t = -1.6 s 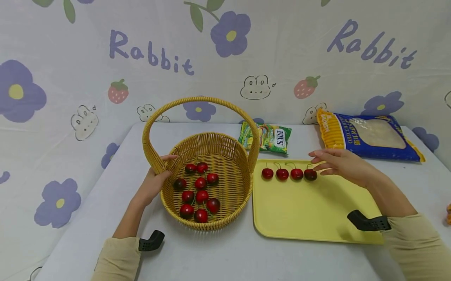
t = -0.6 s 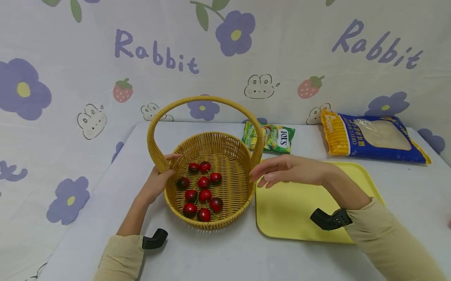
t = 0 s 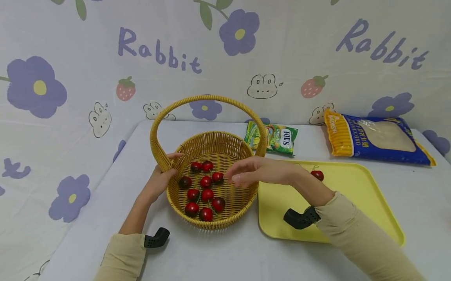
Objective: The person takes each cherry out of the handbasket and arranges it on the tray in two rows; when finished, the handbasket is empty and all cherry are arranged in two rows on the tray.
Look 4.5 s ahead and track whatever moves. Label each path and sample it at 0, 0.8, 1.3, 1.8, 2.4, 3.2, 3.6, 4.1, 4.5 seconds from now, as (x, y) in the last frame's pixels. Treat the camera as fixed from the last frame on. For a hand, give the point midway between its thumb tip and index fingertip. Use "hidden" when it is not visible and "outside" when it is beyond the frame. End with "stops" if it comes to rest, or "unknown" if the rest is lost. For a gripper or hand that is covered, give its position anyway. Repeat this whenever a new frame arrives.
red cherry: (218, 205) (218, 205) (217, 204) (219, 200) (226, 178) (240, 175) (264, 179) (300, 177) (328, 175)
right hand: (234, 175) (220, 188) (219, 197) (222, 195) (228, 177) (240, 171) (263, 175) (296, 173) (322, 170)

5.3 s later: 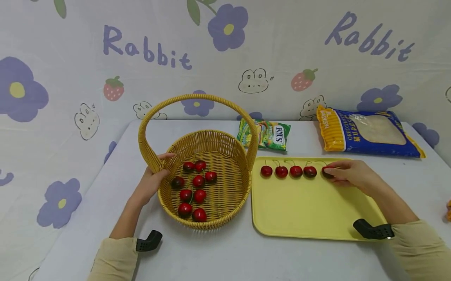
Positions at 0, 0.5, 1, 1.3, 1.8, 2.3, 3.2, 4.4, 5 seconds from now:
right hand: (319, 166) (317, 165) (317, 165) (317, 165) (322, 162) (328, 156) (290, 163) (212, 186) (202, 203)

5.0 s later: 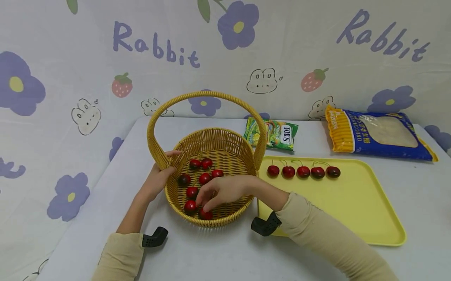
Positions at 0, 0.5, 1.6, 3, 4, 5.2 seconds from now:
red cherry: (205, 214) (206, 213) (209, 181) (280, 181) (325, 167) (350, 166)
right hand: (208, 201) (211, 209) (213, 181) (277, 177) (318, 164) (340, 161)

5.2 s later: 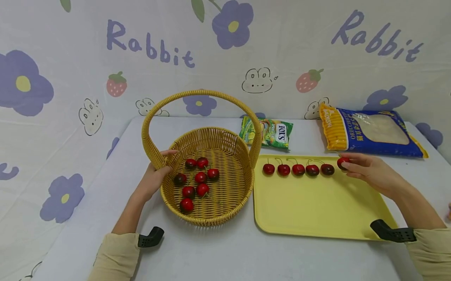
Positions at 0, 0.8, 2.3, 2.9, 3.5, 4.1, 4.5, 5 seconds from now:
red cherry: (344, 163) (343, 171) (340, 170) (337, 171) stops
right hand: (334, 159) (333, 167) (332, 164) (328, 165) (325, 165) (329, 166) (331, 163) (334, 146)

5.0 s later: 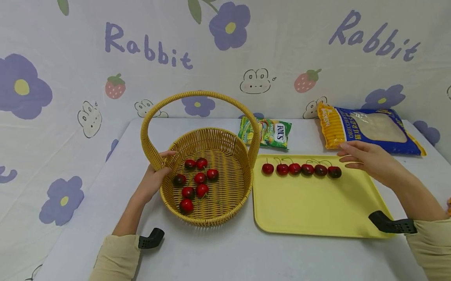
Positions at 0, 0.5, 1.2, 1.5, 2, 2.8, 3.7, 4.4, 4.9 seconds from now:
red cherry: (186, 207) (186, 207) (186, 207) (186, 207) (186, 207) (185, 208) (189, 193) (229, 183) (267, 184)
right hand: (333, 145) (312, 141) (259, 157) (234, 164) (204, 181) (189, 198) (194, 190) (229, 175) (265, 178)

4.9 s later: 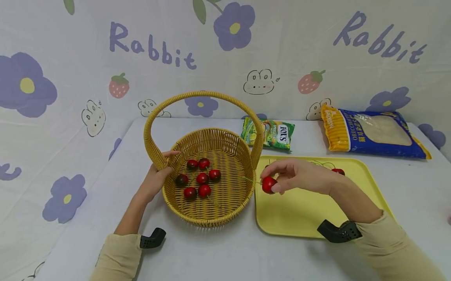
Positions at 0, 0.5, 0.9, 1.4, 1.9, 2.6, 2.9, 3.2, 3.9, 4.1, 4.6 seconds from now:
red cherry: (269, 185) (306, 180) (334, 167) (353, 171) (352, 174) (350, 175) (351, 175) (351, 175) hidden hidden hidden
right hand: (268, 179) (302, 174) (329, 163) (345, 165) (342, 168) (343, 168) (352, 164) (355, 158) (315, 161) (303, 160) (272, 163)

